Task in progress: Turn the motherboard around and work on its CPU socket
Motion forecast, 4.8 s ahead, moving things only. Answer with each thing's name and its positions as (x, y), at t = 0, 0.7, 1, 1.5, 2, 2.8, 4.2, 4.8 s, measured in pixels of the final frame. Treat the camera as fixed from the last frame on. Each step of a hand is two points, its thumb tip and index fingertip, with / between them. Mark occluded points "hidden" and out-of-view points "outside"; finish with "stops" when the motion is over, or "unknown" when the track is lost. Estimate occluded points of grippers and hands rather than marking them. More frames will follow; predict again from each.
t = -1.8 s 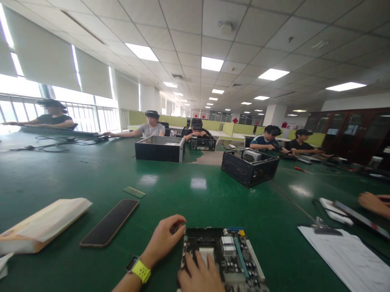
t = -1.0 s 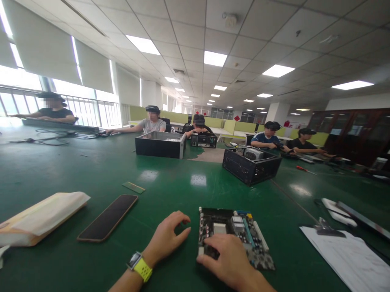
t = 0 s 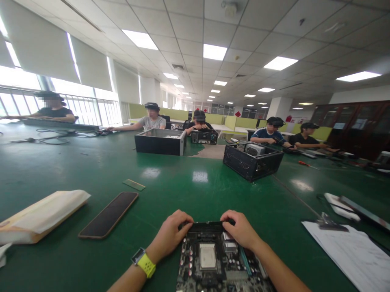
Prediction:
black motherboard: (220, 258) (221, 259) (223, 257) (267, 195) (252, 221) (224, 248) stops
green RAM stick: (207, 225) (206, 225) (206, 225) (251, 185) (236, 200) (207, 218) (208, 217) (203, 217)
left hand: (191, 224)/(193, 227) (185, 215)/(188, 213) (184, 215)/(186, 213) (184, 216)/(186, 216) (188, 217)/(190, 217) (191, 239)/(199, 220) (193, 239)/(201, 220) (192, 240)/(200, 224)
right hand: (226, 223)/(221, 225) (195, 262)/(197, 229) (176, 282)/(183, 254) (255, 204)/(254, 200) (224, 231)/(228, 234) (223, 220)/(220, 217) (225, 215)/(221, 215) (201, 237)/(206, 219)

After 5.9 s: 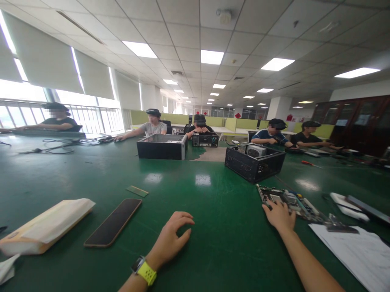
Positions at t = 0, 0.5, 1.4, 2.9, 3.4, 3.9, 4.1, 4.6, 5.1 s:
black motherboard: (288, 204) (261, 219) (224, 254) (222, 257) stops
green RAM stick: (271, 191) (247, 200) (212, 224) (208, 223) (205, 226) (207, 223) stops
left hand: (189, 230)/(195, 227) (191, 229)/(197, 226) (199, 247)/(205, 224) (195, 225)/(196, 228) (197, 231)/(196, 231) (192, 228)/(196, 224) stops
right hand: (265, 205)/(268, 200) (234, 223)/(237, 217) (225, 227)/(221, 224) (223, 222)/(223, 223) stops

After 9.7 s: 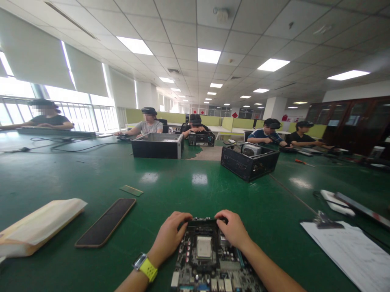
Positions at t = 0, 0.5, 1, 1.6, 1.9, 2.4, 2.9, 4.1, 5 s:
left hand: (187, 224)/(193, 221) (187, 222)/(192, 221) (187, 222)/(192, 221) (187, 221)/(192, 221) (187, 219)/(192, 219) (186, 220)/(191, 219) (181, 219)/(187, 215) (183, 227)/(192, 222) (182, 220)/(187, 219)

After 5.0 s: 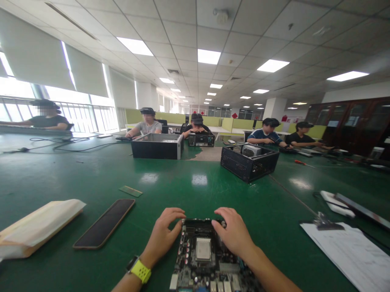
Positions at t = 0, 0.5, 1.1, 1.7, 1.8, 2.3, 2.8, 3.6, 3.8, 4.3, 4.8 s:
black motherboard: (214, 254) (220, 247) (260, 200) (230, 240) (231, 239) (219, 269) stops
green RAM stick: (200, 222) (204, 219) (245, 189) (215, 213) (216, 214) (201, 237) stops
left hand: (181, 221)/(186, 220) (177, 216)/(180, 216) (178, 218)/(182, 218) (183, 223)/(187, 220) (183, 223)/(188, 220) (189, 237)/(192, 241) (184, 241)/(188, 240) (185, 240)/(185, 242) stops
right hand: (214, 223)/(213, 215) (176, 281)/(183, 243) (245, 212)/(248, 217) (228, 216)/(228, 210) (229, 218)/(228, 212) (216, 235)/(211, 234) stops

